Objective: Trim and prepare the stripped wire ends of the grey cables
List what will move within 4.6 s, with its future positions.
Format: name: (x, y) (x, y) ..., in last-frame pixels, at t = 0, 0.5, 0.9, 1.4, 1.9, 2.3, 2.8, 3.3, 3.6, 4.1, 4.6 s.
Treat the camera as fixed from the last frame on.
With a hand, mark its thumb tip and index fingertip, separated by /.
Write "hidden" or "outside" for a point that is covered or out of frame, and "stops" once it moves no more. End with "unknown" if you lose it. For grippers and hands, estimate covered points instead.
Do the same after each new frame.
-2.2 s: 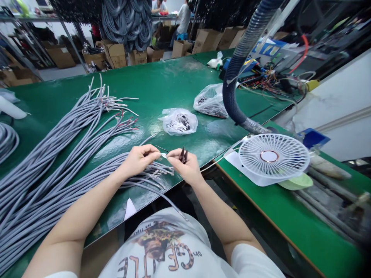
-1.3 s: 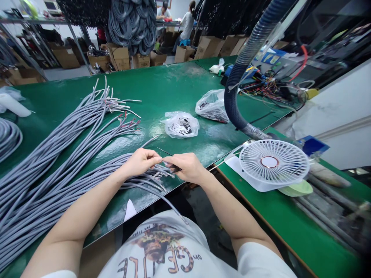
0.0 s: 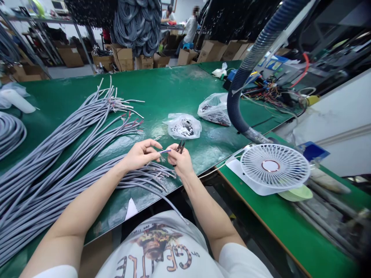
small black snips: (180, 148) (183, 154) (174, 145) (170, 141) (168, 152) (164, 153) (163, 153) (187, 132) (208, 125) (175, 147) (173, 144)
grey cable with stripped end: (161, 152) (162, 154) (161, 152) (158, 154) (153, 143) (154, 143) (154, 145) (161, 149) (159, 148) (158, 146) (157, 144)
left hand: (162, 155)/(161, 150) (164, 155)/(162, 155) (164, 157)/(160, 157) (160, 155)/(159, 155) (154, 141)/(150, 145) (155, 143)/(152, 146) (156, 143)/(152, 147) (163, 153)/(162, 147) (162, 151)/(158, 149) (159, 149)/(157, 149) (157, 147)/(155, 147)
right hand: (167, 149)/(169, 152) (168, 151)/(168, 157) (162, 145)/(165, 150) (158, 144)/(160, 148) (163, 153)/(164, 148) (158, 153)/(160, 151) (160, 153)/(162, 154) (177, 130)/(177, 134) (197, 125)/(197, 120) (160, 147)/(160, 147) (160, 144)/(160, 146)

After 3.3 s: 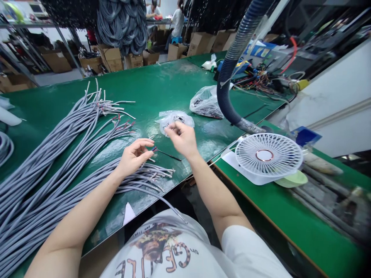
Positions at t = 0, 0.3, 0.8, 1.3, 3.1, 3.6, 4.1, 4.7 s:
small black snips: (177, 130) (198, 120) (165, 146) (163, 144) (159, 150) (158, 141) (158, 147) (158, 154)
grey cable with stripped end: (152, 150) (150, 149) (148, 147) (146, 145) (144, 150) (143, 148) (141, 147) (146, 148)
left hand: (154, 154)/(153, 148) (153, 152)/(150, 150) (149, 150)/(148, 150) (147, 149)/(145, 148) (144, 151)/(142, 149) unknown
right hand: (166, 129)/(167, 133) (188, 121)/(187, 116) (150, 149)/(151, 148) (149, 145)/(150, 147) (144, 150)/(147, 149) (144, 146)/(148, 146) (148, 143)/(150, 147) (152, 156)/(150, 151)

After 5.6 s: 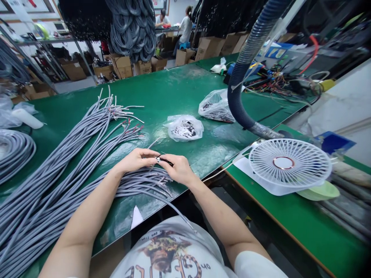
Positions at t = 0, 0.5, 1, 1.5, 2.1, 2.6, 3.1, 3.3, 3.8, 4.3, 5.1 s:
small black snips: (166, 161) (165, 165) (178, 158) (202, 128) (173, 152) (168, 152) (185, 143) (188, 145) (196, 149) stops
grey cable with stripped end: hidden hidden hidden hidden hidden hidden hidden hidden (138, 159) (154, 153) (157, 151)
left hand: (157, 161)/(160, 157) (159, 156)/(157, 160) (157, 152)/(155, 155) (159, 162)/(159, 163) (159, 162)/(159, 162) (156, 156)/(156, 156) (124, 130)/(114, 117) (136, 143)/(137, 142) (138, 162)/(133, 161) (155, 157)/(150, 157) (158, 152)/(160, 151)
right hand: (160, 161)/(156, 159) (158, 164)/(156, 164) (163, 158)/(164, 151) (193, 129)/(196, 124) (162, 153)/(164, 158) (157, 151)/(158, 153) (177, 145)/(179, 146) (185, 148)/(185, 142) (178, 156)/(176, 156) (180, 155)/(177, 153) (172, 163)/(166, 158)

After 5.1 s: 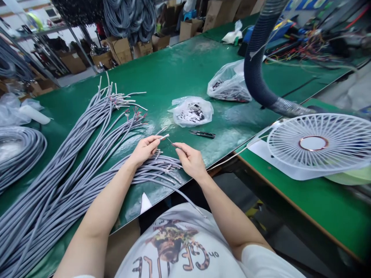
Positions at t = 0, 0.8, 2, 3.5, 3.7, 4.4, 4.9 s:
left hand: (162, 140)/(164, 139) (162, 140)/(165, 139) (161, 140)/(165, 140) (160, 138)/(163, 142) (164, 142)/(164, 150) (161, 142)/(162, 146) (162, 144)/(165, 143)

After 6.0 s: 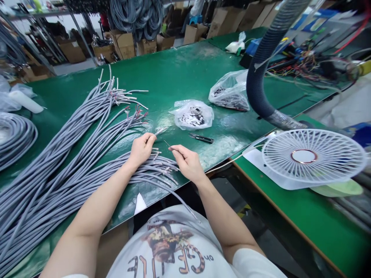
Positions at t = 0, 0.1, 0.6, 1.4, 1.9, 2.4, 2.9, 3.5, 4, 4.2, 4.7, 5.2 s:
thin black-handled metal pick: (172, 148) (170, 147) (167, 144) (164, 152) (168, 146) (171, 143) (168, 143) (173, 139) (176, 145) (176, 145) (180, 147) (177, 147)
grey cable with stripped end: (157, 134) (156, 135) (157, 137) (159, 139) (158, 138) (159, 138) (160, 139) (161, 142) (162, 143) stops
left hand: (154, 137)/(156, 141) (153, 136)/(156, 142) (155, 138)/(156, 146) (157, 141)/(157, 148) (156, 139)/(157, 146) (157, 139)/(158, 147) (158, 141)/(159, 147) (159, 143)/(161, 143) (161, 146)/(164, 144) stops
right hand: (174, 151)/(168, 150) (173, 151)/(166, 150) (169, 146)/(163, 147) (164, 151)/(157, 153) (169, 147)/(164, 150) (170, 144)/(165, 146) (168, 144)/(164, 147) (177, 144)/(169, 142) (178, 146)/(172, 145) (177, 146)/(171, 145) (175, 147)/(173, 149) (174, 147)/(172, 149)

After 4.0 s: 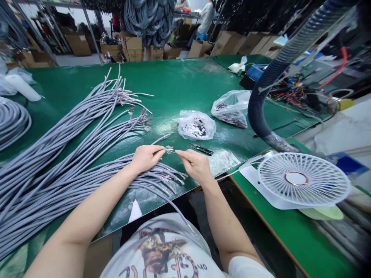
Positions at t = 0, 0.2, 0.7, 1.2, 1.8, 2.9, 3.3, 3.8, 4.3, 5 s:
thin black-handled metal pick: (179, 153) (179, 153) (183, 156) (180, 155) (180, 155) (179, 157) (175, 153) (185, 153) (176, 153) (181, 138)
grey cable with stripped end: (165, 149) (165, 149) (165, 151) (166, 151) (167, 151) (166, 151) (165, 151) (165, 151) (164, 158) (159, 142)
left hand: (163, 152)/(166, 150) (164, 152)/(166, 150) (165, 152)/(167, 152) (165, 153)/(167, 153) (164, 153)/(167, 152) (164, 152)/(171, 147) (163, 152)/(168, 143) (163, 151)/(163, 137) (160, 157)/(166, 140) (156, 143)/(158, 141)
right hand: (181, 154)/(174, 152) (180, 154)/(174, 152) (178, 155)/(175, 156) (176, 155)/(174, 156) (178, 155)/(176, 156) (176, 159)/(175, 158) (173, 154)/(168, 153) (178, 154)/(176, 151) (165, 159)/(172, 165) (169, 142)/(168, 142)

